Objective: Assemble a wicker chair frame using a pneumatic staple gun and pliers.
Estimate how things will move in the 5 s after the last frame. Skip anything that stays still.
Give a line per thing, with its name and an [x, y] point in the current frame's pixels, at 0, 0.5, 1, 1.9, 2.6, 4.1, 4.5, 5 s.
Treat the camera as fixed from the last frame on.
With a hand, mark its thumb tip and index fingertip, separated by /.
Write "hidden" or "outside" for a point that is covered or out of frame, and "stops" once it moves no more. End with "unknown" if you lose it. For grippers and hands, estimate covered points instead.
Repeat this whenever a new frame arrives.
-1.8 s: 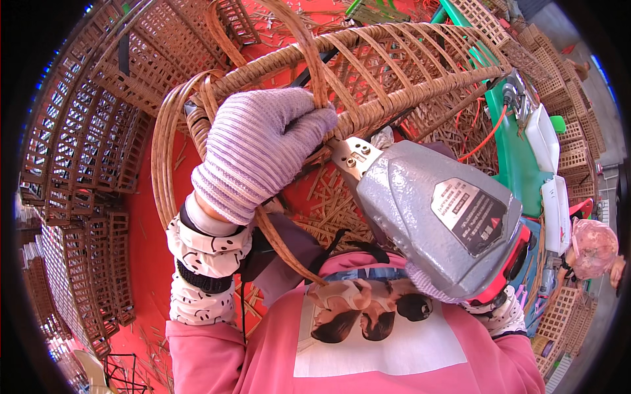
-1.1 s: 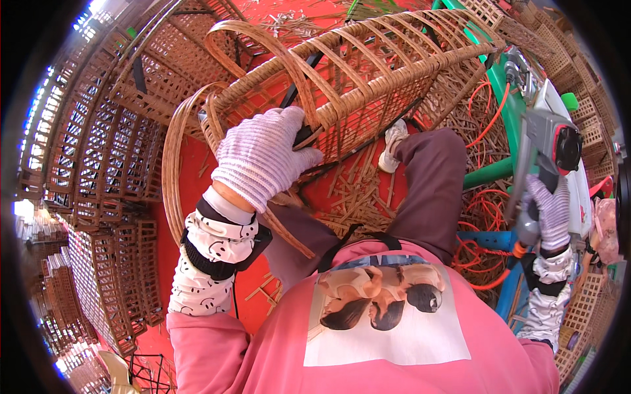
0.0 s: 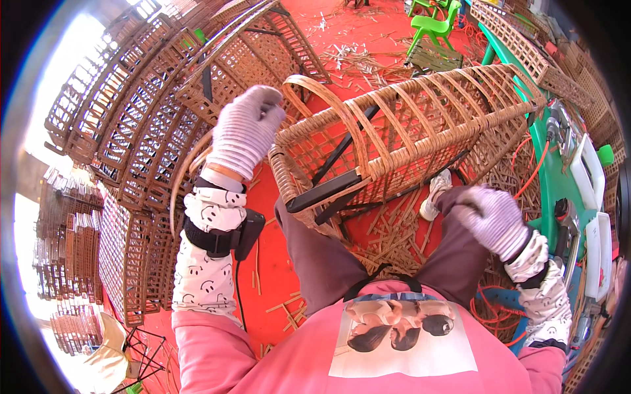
tan wicker strip: [182, 172] [317, 190] [308, 199] [353, 163] [355, 165] [319, 149] [332, 170] [340, 171]
tan wicker strip: [177, 192] [327, 205] [266, 200] [223, 122] [324, 111] [247, 211] stops
left hand: [278, 112]/[275, 100] [347, 99]/[324, 93] [287, 121]/[275, 124] [260, 150]/[245, 142] [270, 116]/[265, 123] [324, 178]/[318, 178] [298, 130]/[296, 116] [321, 123]/[323, 117]
right hand: [457, 209]/[464, 203] [411, 218]/[417, 209] [380, 223]/[380, 215] [395, 183]/[382, 193] [392, 202]/[382, 206] [351, 208]/[352, 168] [341, 233]/[334, 208] [347, 242]/[336, 211]

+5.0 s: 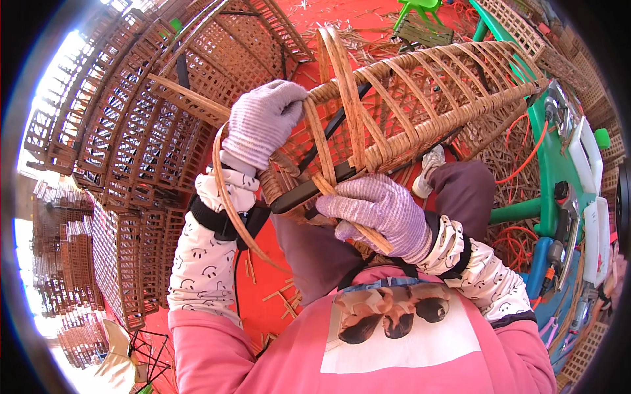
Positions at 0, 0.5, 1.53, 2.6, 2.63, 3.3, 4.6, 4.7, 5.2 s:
wicker chair frame: [404, 113] [395, 115] [401, 111] [410, 101] [407, 103] [399, 113] [390, 115] [392, 115] [388, 119]
tan wicker strip: [323, 158] [328, 175] [289, 136] [329, 181] [329, 183] [334, 202] [322, 182] [319, 187] [319, 192]
left hand: [301, 104]/[302, 97] [316, 182]/[315, 157] [306, 148]/[306, 150] [332, 213]/[331, 210] [335, 220]/[334, 215] [347, 241]/[348, 232] [307, 191]/[281, 190] [305, 219]/[277, 220] [307, 241]/[298, 242]
right hand: [336, 236]/[321, 204] [339, 243]/[328, 217] [309, 147]/[320, 144] [305, 162]/[333, 154] [303, 153]/[328, 144] [343, 205]/[333, 179] [323, 204]/[317, 168] [323, 204]/[311, 168] [324, 202]/[326, 177]

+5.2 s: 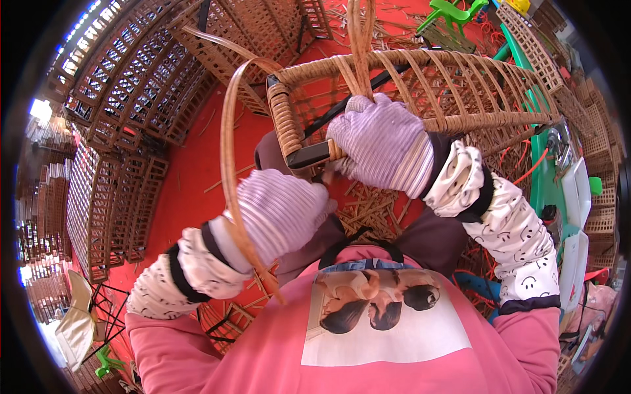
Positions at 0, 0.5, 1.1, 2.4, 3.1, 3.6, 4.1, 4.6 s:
wicker chair frame: [414, 98] [424, 98] [433, 102] [439, 104] [373, 96] [342, 87] [334, 89] [321, 101]
grey pneumatic staple gun: [550, 217] [550, 217] [550, 217] [553, 235] [565, 174] [475, 117] [455, 108] [420, 72]
tan wicker strip: [333, 150] [339, 152] [335, 153] [344, 134] [354, 139] [364, 99] [360, 96] [360, 122]
left hand: [309, 199]/[299, 198] [317, 129]/[324, 125] [322, 160]/[322, 147] [321, 164]/[325, 142] [319, 172]/[328, 159] [336, 175]/[341, 156] [333, 177]/[335, 165] [273, 169]/[247, 143]
right hand: [336, 161]/[344, 136] [347, 154]/[350, 129] [333, 172]/[340, 134] [542, 246]/[558, 229] [552, 259]/[544, 214] [488, 221]/[473, 176] [476, 220]/[464, 180] [456, 198]/[445, 165]

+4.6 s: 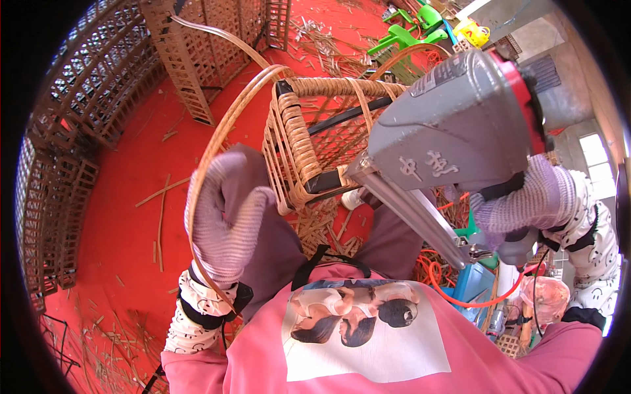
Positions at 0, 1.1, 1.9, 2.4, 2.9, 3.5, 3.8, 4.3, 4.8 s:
wicker chair frame: [335, 128] [441, 163] [471, 183] [429, 148] [404, 145] [377, 139] [431, 146] stops
grey pneumatic staple gun: [454, 133] [498, 226] stops
pink-handled pliers: hidden hidden [492, 323] [465, 333] [446, 224] [398, 176] [388, 172] [406, 182] [446, 222]
left hand: [266, 195]/[242, 162] [362, 198]/[371, 112] [426, 203]/[428, 75] [326, 193]/[321, 158] [325, 157]/[312, 160] [334, 155]/[325, 152] [273, 148]/[288, 170] [92, 96]/[173, 136] [174, 65]/[199, 90]
right hand: [479, 234]/[461, 207] [483, 218]/[479, 219] [468, 260]/[472, 264] [464, 329]/[466, 332] [432, 227]/[438, 194] [392, 176]/[379, 143] [388, 174]/[374, 140] [371, 166]/[366, 146] [433, 230]/[435, 197]

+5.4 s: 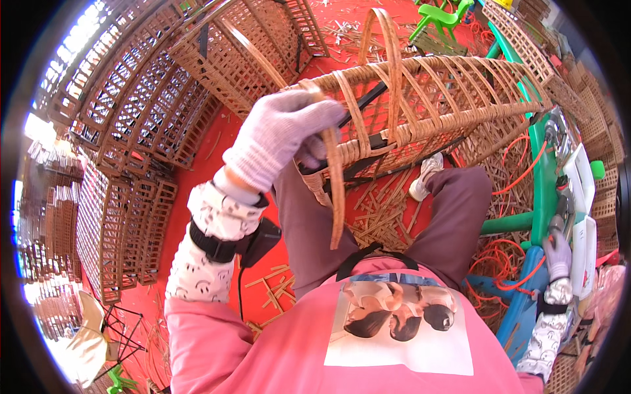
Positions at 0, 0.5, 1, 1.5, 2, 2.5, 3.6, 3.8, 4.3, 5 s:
wicker chair frame: [414, 113] [414, 113] [414, 113] [396, 114] [390, 111] [416, 110] [394, 120] [392, 120] [399, 110] [411, 117]
tan wicker strip: [333, 158] [348, 142] [360, 143] [337, 154] [335, 142] [328, 153] [327, 180] [323, 171] [325, 165] [324, 138]
left hand: [342, 107]/[337, 115] [279, 107]/[288, 114] [243, 109]/[247, 108] [320, 137]/[317, 121] [340, 224]/[332, 210] [307, 230]/[285, 216] [346, 240]/[341, 231] [326, 235]/[317, 222] [317, 143]/[319, 132] [319, 150]/[309, 140]
right hand: [547, 240]/[552, 229] [361, 209]/[355, 214] [401, 212]/[403, 198] [349, 230]/[347, 210] [343, 215]/[334, 186] [360, 169]/[350, 127] [338, 188]/[320, 153] [336, 174]/[323, 152] [327, 153]/[326, 148] [323, 130]/[335, 103]

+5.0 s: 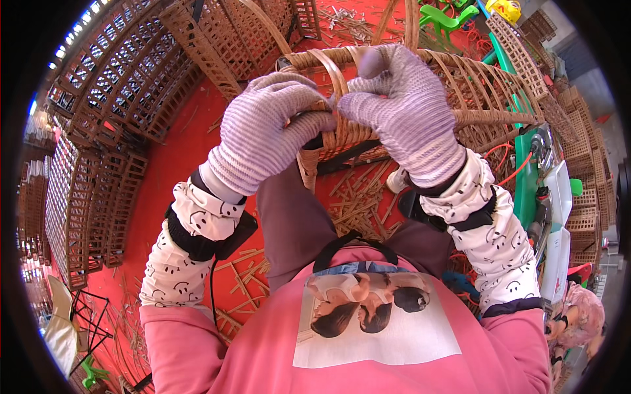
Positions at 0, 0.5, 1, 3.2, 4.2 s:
wicker chair frame: [444, 103] [427, 96] [429, 90] [406, 72] [405, 75]
grey pneumatic staple gun: hidden hidden hidden [524, 158] [510, 138]
tan wicker strip: [340, 108] [332, 111] [326, 91] [375, 89] [373, 89]
left hand: [326, 123]/[316, 110] [325, 162]/[326, 148] [320, 169]/[325, 142] [377, 140]/[385, 109] [373, 164]/[382, 106]
right hand: [337, 100]/[354, 74] [323, 105]/[344, 78] [325, 107]/[345, 82] [531, 227]/[517, 199] [515, 230]/[511, 204]

